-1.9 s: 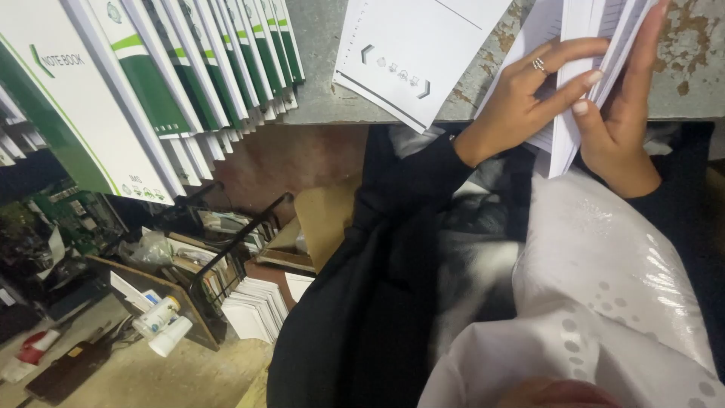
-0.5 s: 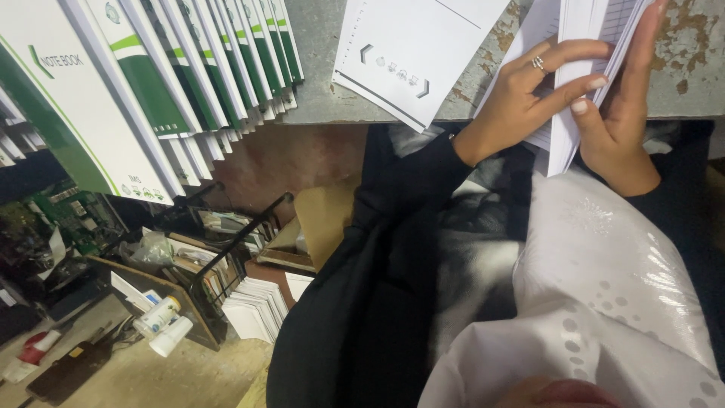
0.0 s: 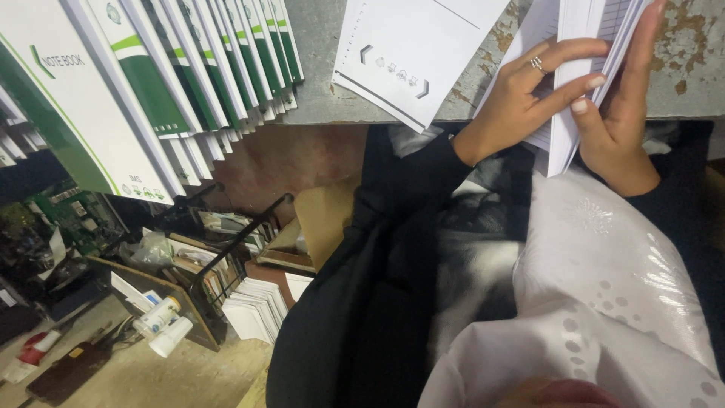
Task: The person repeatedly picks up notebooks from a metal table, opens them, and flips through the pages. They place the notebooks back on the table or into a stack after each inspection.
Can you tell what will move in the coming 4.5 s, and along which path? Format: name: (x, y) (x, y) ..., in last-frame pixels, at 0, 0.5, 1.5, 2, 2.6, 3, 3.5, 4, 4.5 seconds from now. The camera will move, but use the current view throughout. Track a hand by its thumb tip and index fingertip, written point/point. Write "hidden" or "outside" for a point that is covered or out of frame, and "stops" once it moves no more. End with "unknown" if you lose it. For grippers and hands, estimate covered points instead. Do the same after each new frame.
left hand: (592, 85)/(603, 48) (578, 74)/(576, 7) (593, 88)/(603, 53) (590, 87)/(603, 52) (589, 84)/(600, 52) (582, 75)/(591, 39) (592, 86)/(604, 50) (593, 89)/(602, 49) (590, 79)/(596, 45)

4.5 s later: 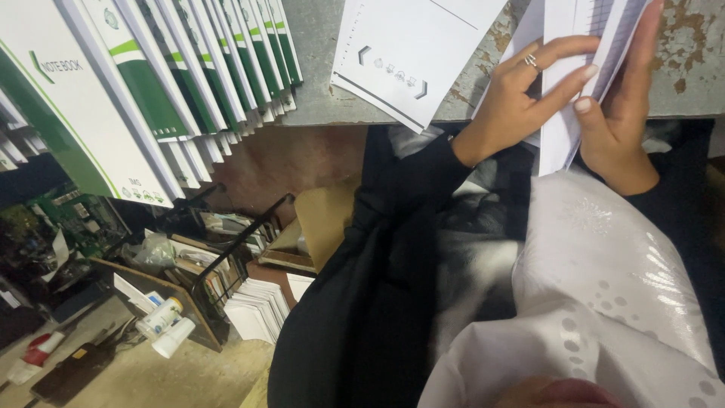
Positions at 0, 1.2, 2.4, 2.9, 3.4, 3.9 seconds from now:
left hand: (589, 78)/(595, 44) (596, 90)/(603, 48) (587, 79)/(595, 45) (577, 71)/(585, 54) (568, 70)/(574, 57) (555, 65)/(562, 53)
right hand: (583, 96)/(657, 12) (573, 96)/(647, 19) (584, 91)/(655, 14) (600, 95)/(675, 16) (605, 106)/(676, 36) (587, 156)/(576, 92)

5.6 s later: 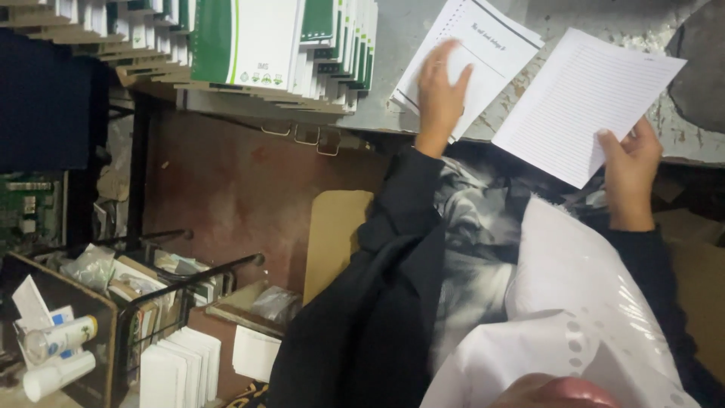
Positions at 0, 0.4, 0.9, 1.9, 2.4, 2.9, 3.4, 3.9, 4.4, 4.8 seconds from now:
white printed title pages: (470, 65) (470, 68) (466, 68) (497, 119) (597, 102) (630, 137) (579, 130) (554, 99) (551, 88) (551, 89)
left hand: (472, 67)/(462, 44) (428, 79)/(412, 53) (421, 99)/(401, 69) (449, 130)/(436, 101) (550, 98)/(537, 71) (504, 140)/(506, 136) (506, 133)/(500, 117) (497, 106)/(476, 64) (502, 113)/(453, 57) (476, 98)/(465, 83)
right hand: (604, 131)/(615, 106) (631, 131)/(652, 104) (471, 147)/(461, 149) (520, 195)/(519, 199) (582, 186)/(576, 212) (667, 184)/(701, 174) (647, 132)/(647, 127) (605, 99)/(614, 70) (582, 96)/(620, 57) (602, 106)/(607, 93)

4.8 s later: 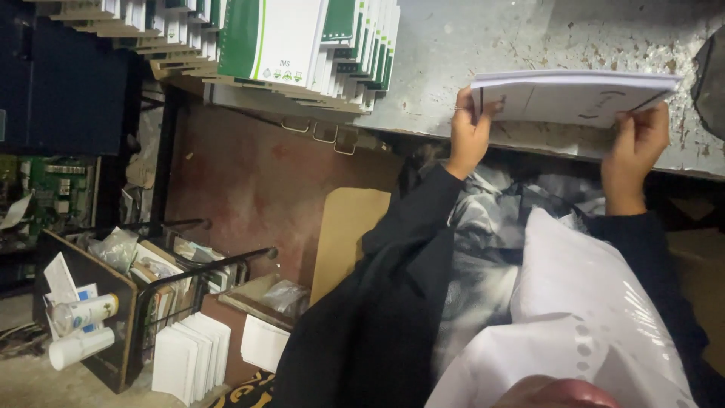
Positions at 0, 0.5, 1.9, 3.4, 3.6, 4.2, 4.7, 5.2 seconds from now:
white printed title pages: (572, 96) (571, 107) (571, 104) (580, 96) (578, 92) (541, 110) (536, 111) (535, 106)
left hand: (495, 103)/(485, 88) (497, 108)/(495, 87) (498, 100)/(496, 89) (491, 107)/(494, 83) (487, 108)/(488, 76) (482, 86)/(505, 61) (483, 91)/(478, 71) (510, 174)/(515, 167)
right hand: (626, 116)/(631, 103) (618, 115)/(635, 88) (621, 122)/(633, 102) (628, 126)/(636, 101) (604, 147)/(630, 117) (528, 183)/(540, 166) (518, 172)/(520, 165) (554, 144)/(547, 138)

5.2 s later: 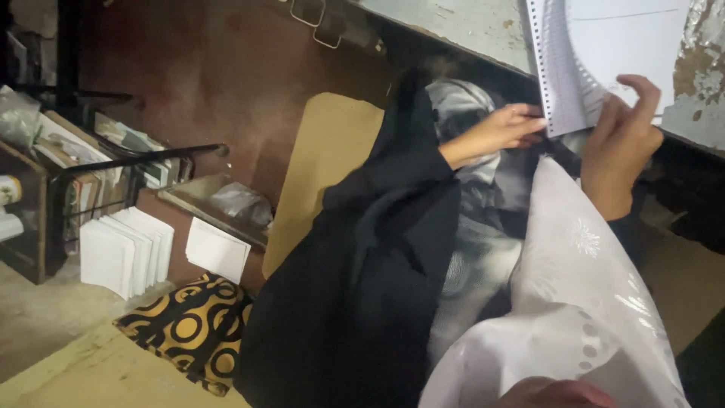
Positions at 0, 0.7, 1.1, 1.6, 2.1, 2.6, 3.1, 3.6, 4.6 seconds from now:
white printed title pages: (625, 40) (629, 35) (626, 41) (600, 61) (610, 72) (523, 108) (544, 123) (611, 51) (595, 52)
left hand: (543, 121)/(544, 112) (548, 122)/(549, 118) (544, 93)/(546, 93) (542, 89)/(539, 77) (539, 92)/(540, 95) (533, 105)/(541, 108) (532, 103)/(556, 109) (541, 108)/(530, 127) (544, 110)/(548, 106)
right hand: (625, 98)/(622, 88) (611, 102)/(624, 97) (605, 107)/(620, 112) (635, 120)/(670, 97) (671, 121)/(685, 113) (563, 172)/(556, 164) (642, 150)/(639, 155) (675, 76)/(700, 62) (650, 127)/(620, 143)

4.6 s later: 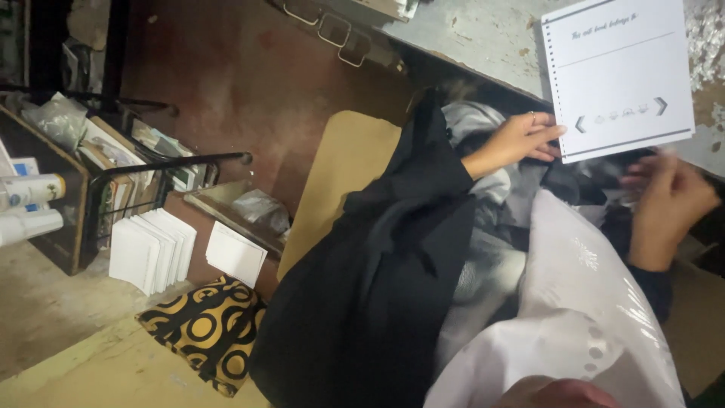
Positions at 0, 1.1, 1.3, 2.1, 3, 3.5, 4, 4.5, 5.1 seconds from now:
white printed title pages: (618, 74) (596, 76) stops
left hand: (564, 130)/(569, 126) (547, 6)/outside outside outside outside outside outside outside outside
right hand: (674, 150)/(643, 164) outside/(707, 148) outside outside outside outside outside outside outside

